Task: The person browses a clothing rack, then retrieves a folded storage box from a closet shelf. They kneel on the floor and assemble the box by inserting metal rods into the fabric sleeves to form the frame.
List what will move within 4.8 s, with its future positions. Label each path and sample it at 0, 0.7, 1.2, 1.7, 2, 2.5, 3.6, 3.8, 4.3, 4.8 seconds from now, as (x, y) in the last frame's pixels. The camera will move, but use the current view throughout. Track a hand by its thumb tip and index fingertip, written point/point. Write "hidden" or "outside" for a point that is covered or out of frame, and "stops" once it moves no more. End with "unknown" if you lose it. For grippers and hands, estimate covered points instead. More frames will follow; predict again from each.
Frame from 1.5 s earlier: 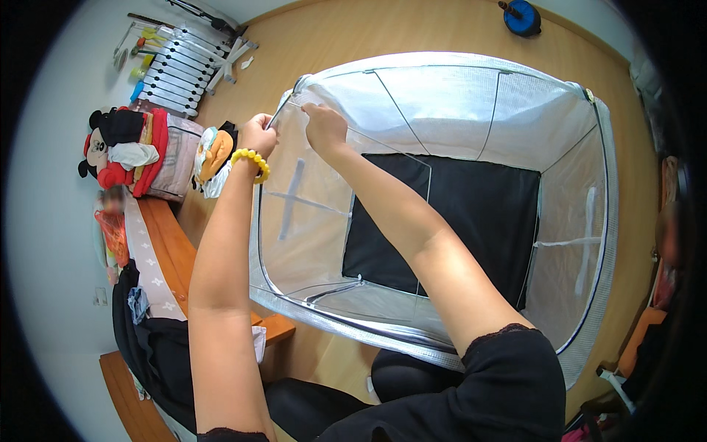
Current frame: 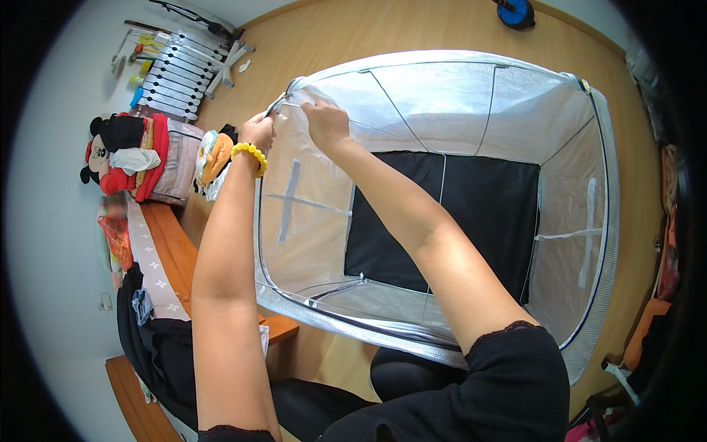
silver fabric storage box with black base: (435, 208) (424, 215) (422, 221) (421, 224) (420, 223) (418, 219) (415, 233) stops
rectangular metal rod support frame: (441, 197) (396, 227) (398, 221) (394, 225) (393, 223) (392, 223) (394, 239) (397, 237) (405, 235) (405, 234)
left hand: (274, 112)/(279, 116) (262, 216)/(265, 215) (261, 262)/(257, 260) (256, 269)/(253, 271) (252, 276)/(252, 281) (249, 274)/(257, 274) (263, 316)/(269, 312) (262, 315)/(268, 311) stops
right hand: (313, 114)/(307, 110) (301, 181)/(299, 168) (304, 299)/(298, 295) (287, 281)/(273, 274) (291, 290)/(272, 285) (290, 306)/(274, 296) (296, 326)/(279, 319) (296, 323)/(282, 319) (291, 321)/(279, 318) (290, 317)/(282, 313)

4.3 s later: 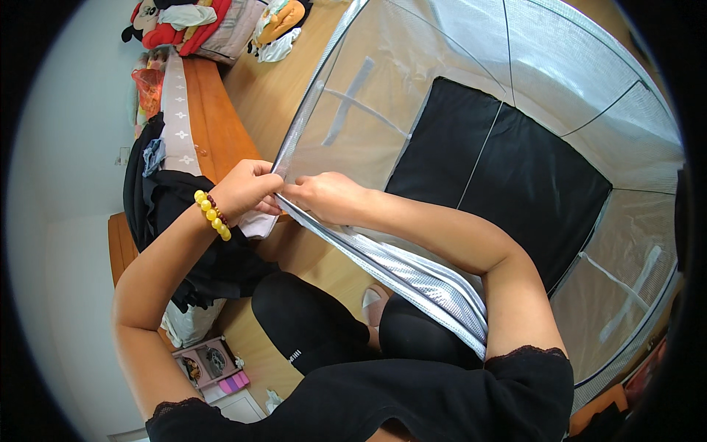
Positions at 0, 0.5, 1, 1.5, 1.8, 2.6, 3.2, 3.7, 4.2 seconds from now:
silver fabric storage box with black base: (484, 167) (485, 166) (486, 165) (499, 164) (490, 163) (484, 157) (475, 147) (473, 141) (496, 153)
rectangular metal rod support frame: (475, 166) (476, 165) (457, 155) (452, 148) (449, 146) (416, 131) (415, 120) (407, 120) (406, 127)
left hand: (278, 185)/(287, 185) (278, 183)/(287, 182) (280, 180)/(288, 178) (299, 149)/(293, 153) (305, 136)/(313, 123) (307, 138)/(311, 116) (308, 134)/(311, 114) (306, 141)/(307, 118) (304, 132)/(308, 116)
right hand: (308, 206)/(297, 197) (309, 200)/(301, 193) (307, 188)/(301, 179) (322, 166)/(328, 162) (425, 160)/(443, 147) (408, 145)/(416, 134) (429, 112)/(431, 106) (415, 105)/(412, 93) (399, 159)/(397, 156)

